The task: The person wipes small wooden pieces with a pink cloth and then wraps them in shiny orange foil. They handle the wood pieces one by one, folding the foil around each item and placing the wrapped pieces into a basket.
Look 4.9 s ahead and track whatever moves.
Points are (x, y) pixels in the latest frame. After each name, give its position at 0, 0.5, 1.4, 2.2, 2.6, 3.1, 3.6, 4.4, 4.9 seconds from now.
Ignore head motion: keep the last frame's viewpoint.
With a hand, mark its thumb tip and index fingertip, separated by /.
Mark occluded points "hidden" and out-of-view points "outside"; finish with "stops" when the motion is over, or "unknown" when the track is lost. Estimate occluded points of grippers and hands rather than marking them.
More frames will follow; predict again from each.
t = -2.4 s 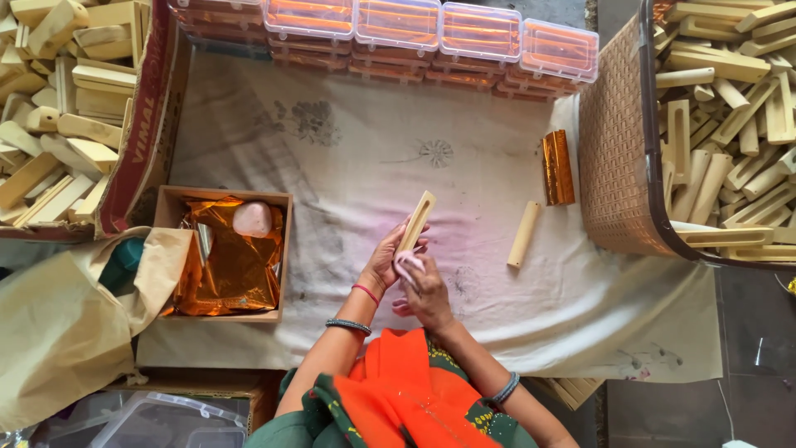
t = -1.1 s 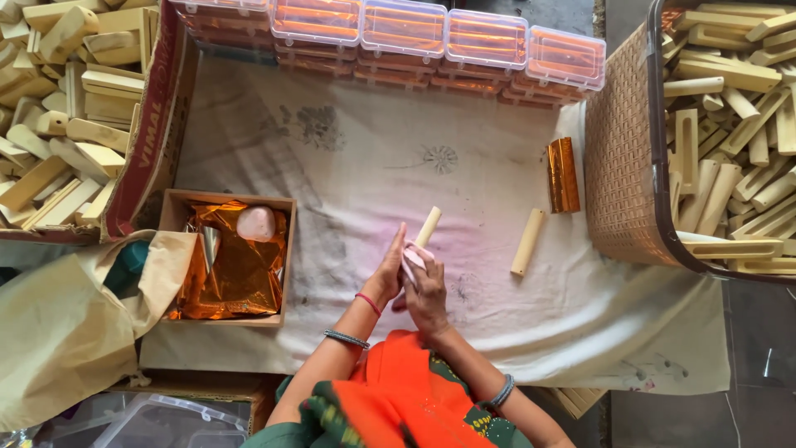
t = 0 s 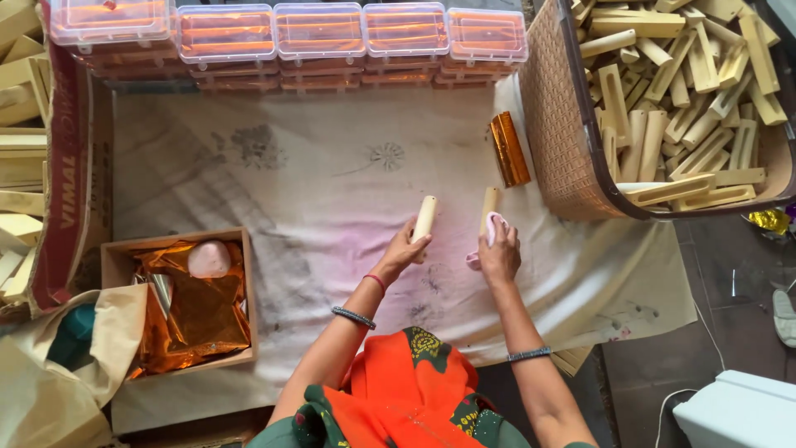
slotted wooden piece: (489, 218) (487, 216) (378, 246) (360, 252) (366, 239) stops
pink cloth: (491, 234) (488, 233) (397, 271) (376, 231) (377, 240) (373, 264) (359, 256) (362, 258) (367, 250)
left hand: (430, 235)/(417, 220) (396, 250)/(399, 249) (376, 236)/(389, 231) (351, 237)/(371, 234) (353, 236)/(373, 238) (344, 234)/(371, 238) (343, 233)/(365, 248) (349, 230)/(362, 245) (355, 229)/(365, 243)
right hand: (482, 236)/(498, 215) (475, 237)/(506, 221) (390, 266)/(402, 254) (378, 238)/(369, 225) (389, 256)/(369, 251) (378, 276)/(361, 264) (361, 272)/(351, 254) (367, 265)/(359, 255) (372, 268)/(366, 258)

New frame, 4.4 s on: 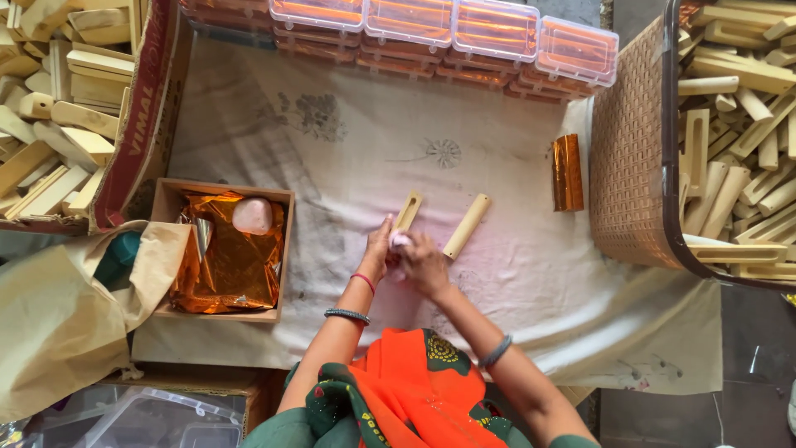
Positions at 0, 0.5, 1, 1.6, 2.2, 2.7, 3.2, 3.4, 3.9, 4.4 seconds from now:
slotted wooden piece: (403, 223) (407, 223) (400, 226) (389, 216) (390, 218) (388, 222) (394, 214) (399, 200) (394, 219) (393, 209)
pink cloth: (400, 245) (407, 239) (421, 254) (391, 209) (390, 218) (406, 263) (392, 229) (401, 209) (394, 229) (393, 208)
left hand: (388, 216)/(397, 232) (398, 215)/(403, 232) (395, 224)/(403, 232) (374, 219)/(395, 226) (356, 220)/(391, 215) (362, 217)/(397, 215) (380, 225)/(397, 222) (385, 226)/(398, 225) stops
right hand: (404, 254)/(399, 242) (408, 258)/(405, 246) (428, 253)/(422, 241) (381, 217)/(375, 202) (379, 241)/(375, 223) (411, 266)/(408, 252) (382, 239)/(384, 218) (386, 225)/(386, 204) (387, 240)/(384, 222) (383, 213)/(379, 200)

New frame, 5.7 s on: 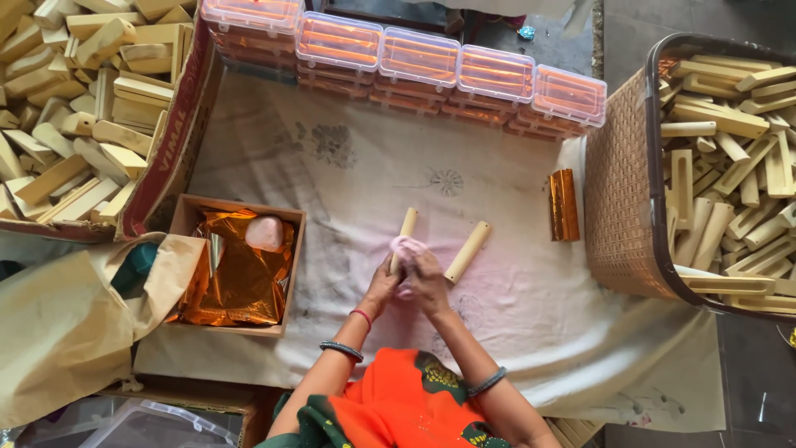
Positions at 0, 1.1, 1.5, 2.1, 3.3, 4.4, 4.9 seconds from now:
slotted wooden piece: (403, 240) (400, 240) (398, 242) (405, 233) (409, 248) (407, 253) (409, 255)
pink cloth: (408, 256) (420, 230) (398, 279) (415, 262) (402, 267) (406, 249) (418, 253)
left hand: (408, 262)/(408, 255) (386, 247)/(396, 261) (383, 247)/(391, 260) (395, 250)/(409, 263) (384, 240)/(405, 247) (380, 239)/(405, 251) (388, 240)/(411, 248)
right hand: (405, 260)/(404, 247) (422, 223)/(420, 212) (400, 289)/(397, 272) (413, 252)/(414, 240) (404, 284)/(394, 271) (411, 266)/(403, 247) (418, 279)/(410, 253)

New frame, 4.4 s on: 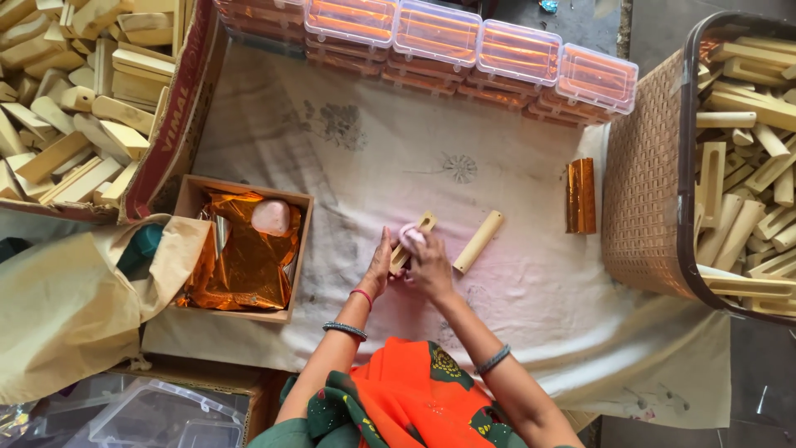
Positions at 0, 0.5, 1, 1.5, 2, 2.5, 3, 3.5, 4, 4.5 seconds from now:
pink cloth: (412, 239) (423, 244) (419, 250) (429, 244) (416, 270) (431, 222) (404, 261) (392, 305) (396, 284) (583, 302)
left hand: (384, 227)/(409, 239) (393, 229)/(417, 237) (396, 233)/(413, 241) (401, 236)/(415, 241) (389, 228)/(408, 237) stops
right hand: (416, 256)/(409, 236) (423, 270)/(415, 243) (416, 266)/(404, 257) (430, 247)/(425, 228) (423, 267)/(416, 246) (433, 229)/(431, 209) (405, 273)/(400, 259) (399, 311)/(387, 306) (399, 305)/(387, 287) (547, 294)/(549, 280)

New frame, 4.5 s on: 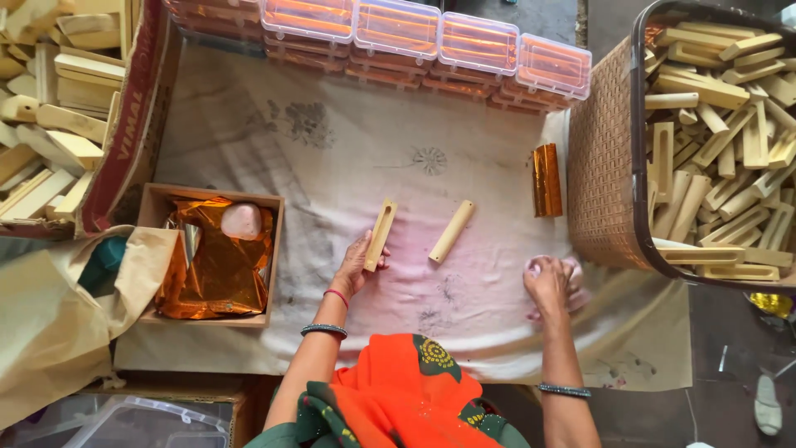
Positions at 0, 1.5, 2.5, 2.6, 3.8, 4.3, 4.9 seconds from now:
slotted wooden piece: (451, 231) (401, 232) (413, 245) (417, 245) (423, 249) (428, 247) (459, 216)
slotted wooden piece: (379, 235) (392, 235) (407, 241) (411, 241) (422, 241) (427, 240) (461, 211)
left hand: (367, 229)/(381, 238) (385, 239)/(390, 231) (405, 250)/(405, 235) (409, 251)/(407, 234) (372, 244)/(366, 222) (391, 246)/(390, 233) (340, 264)/(335, 252)
right hand: (525, 277)/(526, 263) (403, 241)/(409, 225) (412, 233)/(414, 228) (415, 234)/(417, 229) (440, 257)/(435, 233) (446, 254)/(441, 235) (471, 233)/(474, 209)

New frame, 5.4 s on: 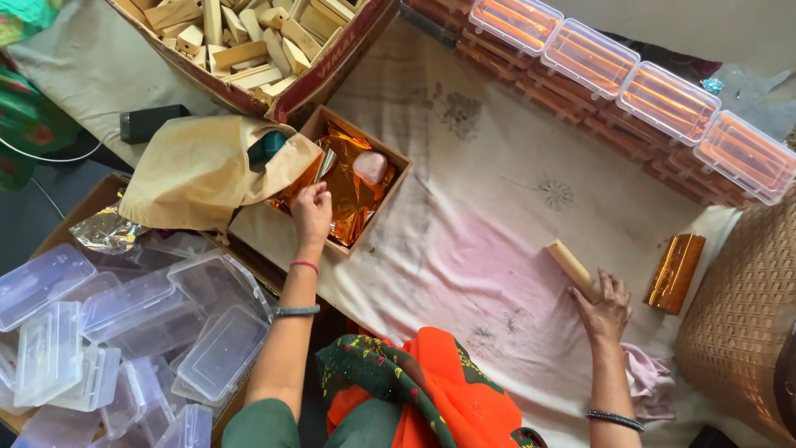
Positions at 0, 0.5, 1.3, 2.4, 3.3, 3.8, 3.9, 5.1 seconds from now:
orange foil sheet: (338, 189) (348, 189) (350, 182) (359, 169) (368, 177) (373, 177) (373, 177) (333, 178)
left hand: (326, 191)/(324, 184) (337, 185)/(330, 170) (331, 172)/(328, 165) (385, 173)/(375, 179) (386, 185)/(378, 181) (373, 171)/(374, 178) (377, 174)/(377, 177) (314, 186)/(285, 165)
right hand: (567, 291)/(598, 267) (568, 291)/(600, 273) (580, 295)/(601, 275) (475, 233)/(486, 218) (381, 195)/(387, 202) (387, 192)/(392, 190) (386, 193)/(389, 193) (513, 233)/(521, 222)

